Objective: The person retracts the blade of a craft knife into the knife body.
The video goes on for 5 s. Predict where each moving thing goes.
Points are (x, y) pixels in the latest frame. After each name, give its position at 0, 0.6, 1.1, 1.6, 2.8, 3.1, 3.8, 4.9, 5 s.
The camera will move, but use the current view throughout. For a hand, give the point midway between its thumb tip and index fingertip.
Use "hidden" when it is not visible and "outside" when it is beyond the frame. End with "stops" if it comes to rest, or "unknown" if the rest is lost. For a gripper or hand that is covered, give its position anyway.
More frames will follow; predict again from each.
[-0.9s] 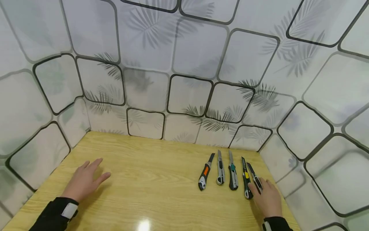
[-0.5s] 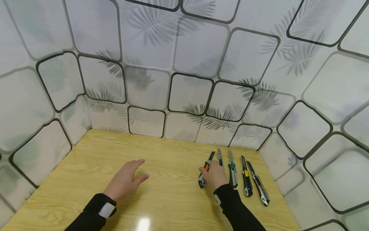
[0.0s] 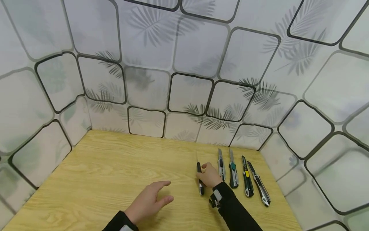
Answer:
black and silver craft knife with orange slider: (197, 172) (185, 171) (185, 174) (183, 175) (181, 171) (180, 172) (145, 158) stops
left hand: (172, 188) (181, 185) (182, 187) (181, 186) (178, 182) (179, 184) (146, 166) (152, 170) (155, 174)

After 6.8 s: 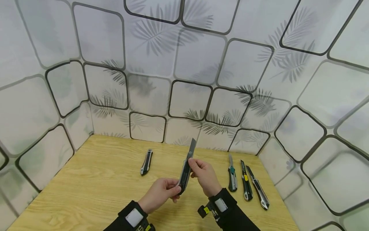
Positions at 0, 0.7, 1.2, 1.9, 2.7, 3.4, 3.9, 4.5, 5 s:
silver craft knife with round knob: (186, 173) (188, 174) (188, 173) (185, 173) (165, 162) stops
teal and black craft knife: (232, 178) (232, 178) (232, 178) (232, 178) (232, 178) (232, 178) (232, 172) (184, 176) (185, 175)
left hand: (183, 186) (185, 186) (185, 185) (183, 185) (166, 173) (168, 170) (176, 184) (184, 186) (181, 185)
right hand: (187, 161) (188, 162) (186, 164) (183, 172) (181, 184) (203, 177) (228, 178) (182, 171) (187, 164)

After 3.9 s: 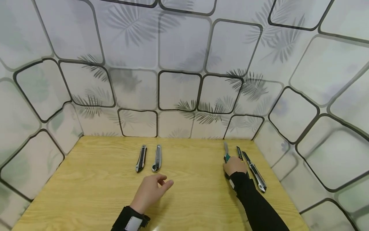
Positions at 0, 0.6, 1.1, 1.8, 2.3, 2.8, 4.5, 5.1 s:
teal and black craft knife: (228, 161) (177, 171) (178, 170) (179, 173) (178, 170) (175, 167) (174, 161) (174, 161)
black craft knife with yellow slider: (240, 157) (240, 157) (240, 157) (240, 157) (240, 157) (240, 157) (239, 158) (203, 171)
left hand: (171, 179) (180, 180) (177, 179) (177, 181) (176, 180) (175, 176) (178, 188) (181, 188)
right hand: (225, 167) (176, 165) (180, 158) (178, 162) (175, 169) (174, 172) (237, 164) (203, 164)

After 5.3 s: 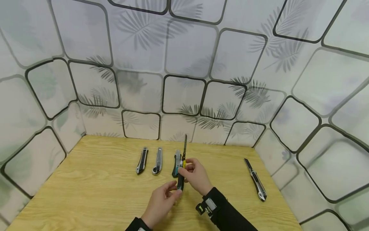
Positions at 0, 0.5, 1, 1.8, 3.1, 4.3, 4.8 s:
black craft knife with yellow slider: (182, 173) (177, 174) (178, 173) (178, 168) (196, 165) (197, 161) (197, 161)
silver craft knife with black ribbed grip: (258, 184) (258, 184) (258, 184) (258, 184) (258, 184) (233, 179) (185, 176)
right hand: (182, 164) (178, 161) (181, 159) (176, 171) (199, 162) (228, 168) (185, 161)

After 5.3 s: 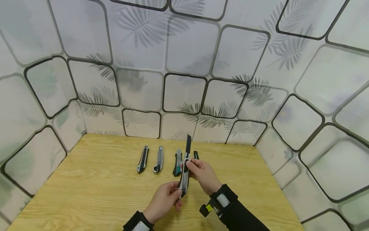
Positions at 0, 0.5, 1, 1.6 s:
silver craft knife with black ribbed grip: (185, 176) (183, 174) (188, 175) (220, 166)
right hand: (185, 161) (182, 169) (188, 173) (220, 164)

